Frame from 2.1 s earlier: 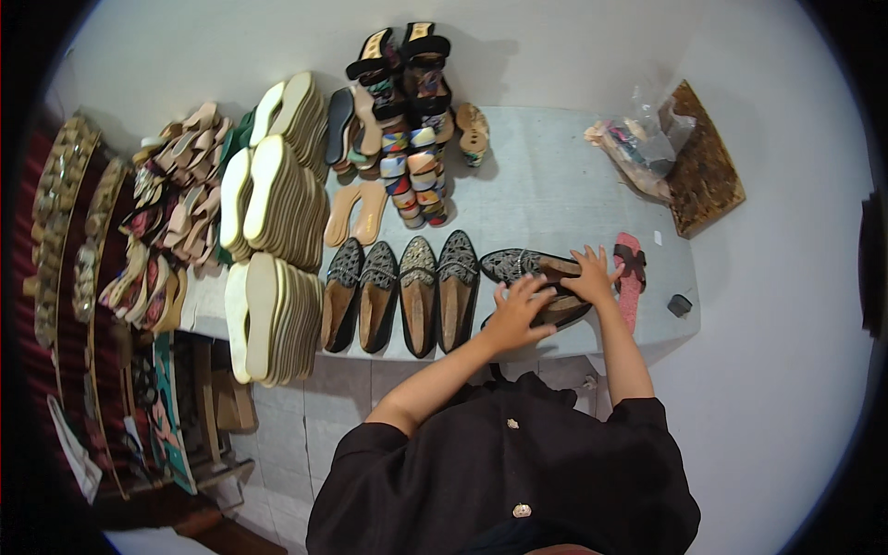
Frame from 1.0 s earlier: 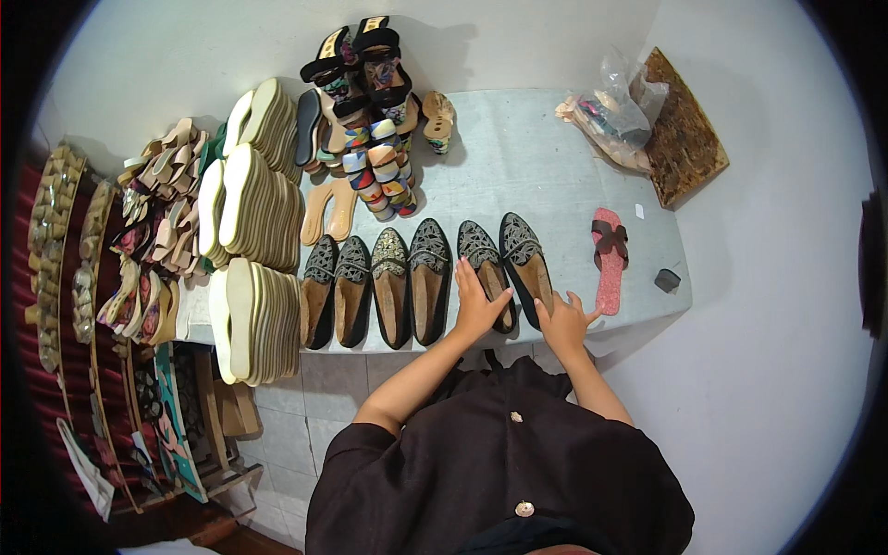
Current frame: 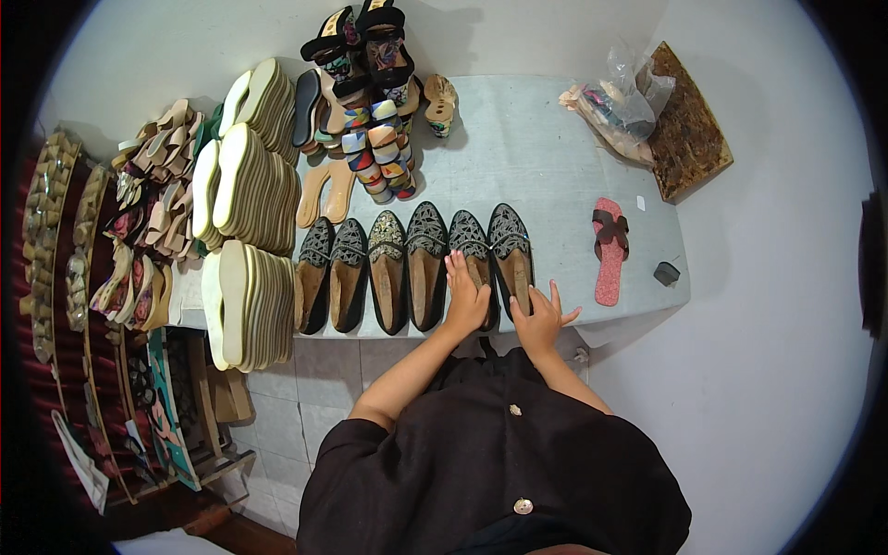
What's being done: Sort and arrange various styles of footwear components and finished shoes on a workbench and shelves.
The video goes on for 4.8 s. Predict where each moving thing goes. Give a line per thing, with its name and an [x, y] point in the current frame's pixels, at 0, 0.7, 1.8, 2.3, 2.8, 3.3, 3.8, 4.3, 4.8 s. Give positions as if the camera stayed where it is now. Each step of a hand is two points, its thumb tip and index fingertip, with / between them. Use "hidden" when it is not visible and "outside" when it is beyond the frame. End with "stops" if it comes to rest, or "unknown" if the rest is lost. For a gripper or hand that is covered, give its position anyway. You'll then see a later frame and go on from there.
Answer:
right hand: [515, 301]/[529, 291] [510, 293]/[531, 273] [504, 285]/[526, 250] [479, 303]/[480, 269] [375, 335]/[368, 304] [274, 421]/[261, 414] [196, 399]/[174, 379] [164, 372]/[152, 357] [159, 383]/[151, 370]

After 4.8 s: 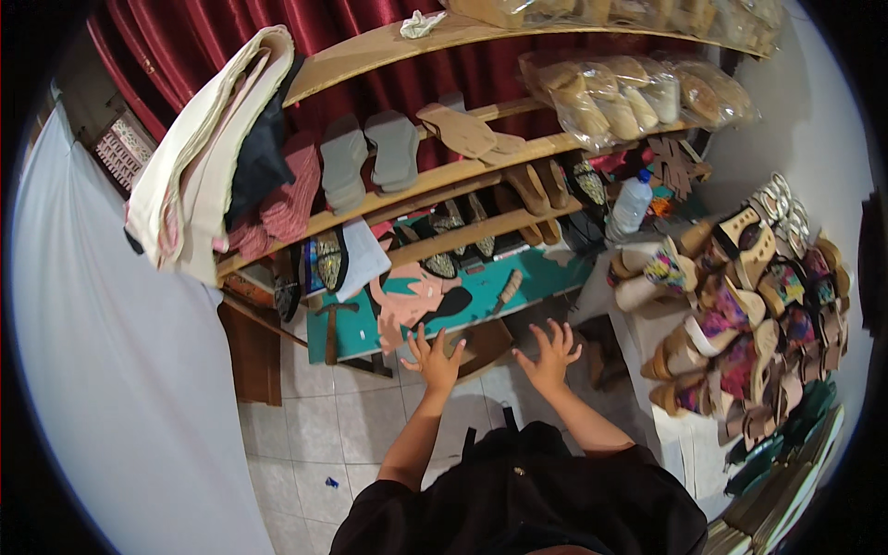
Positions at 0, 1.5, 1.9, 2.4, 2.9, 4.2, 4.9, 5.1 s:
black loafer with gold embroidery: [433, 257] [422, 275] [418, 271] [469, 332] [569, 382] hidden hidden hidden
black loafer with gold embroidery: hidden [450, 280] [444, 275] [497, 341] [601, 394] hidden hidden hidden
left hand: [463, 345]/[444, 333] [444, 305]/[408, 281] [437, 297]/[405, 273] [482, 380]/[458, 342] [551, 433]/[532, 375] unknown
right hand: [515, 356]/[532, 330] [467, 312]/[466, 278] [445, 305]/[459, 268] [493, 386]/[519, 346] [568, 448]/[620, 421] unknown

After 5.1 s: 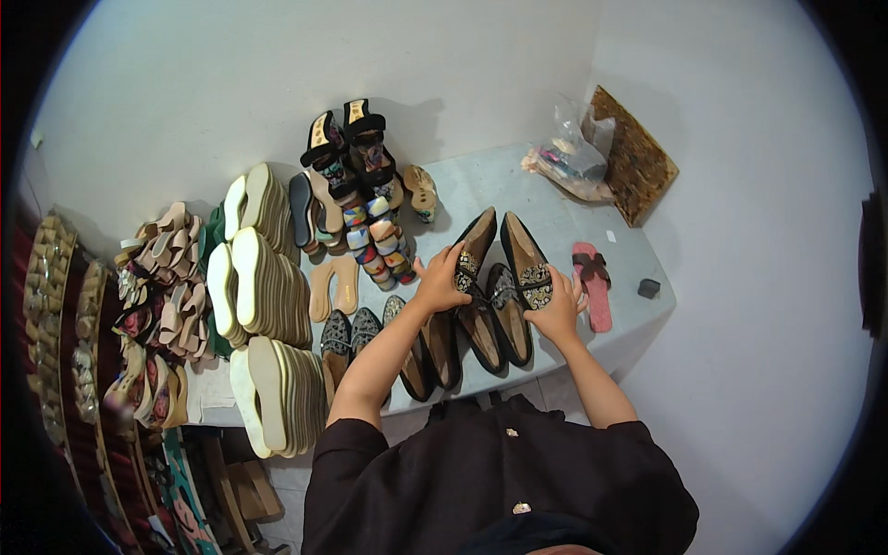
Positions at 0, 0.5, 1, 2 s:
black loafer with gold embroidery: [472, 251] [501, 237] [497, 224] [450, 242]
black loafer with gold embroidery: [527, 261] [557, 262] [542, 245] [489, 225]
left hand: [467, 302]/[460, 244] [465, 267]/[499, 225] [459, 230]/[480, 199] [456, 262]/[434, 256]
right hand: [529, 315]/[550, 269] [556, 310]/[579, 269] [569, 287]/[563, 240] [501, 241]/[504, 217]

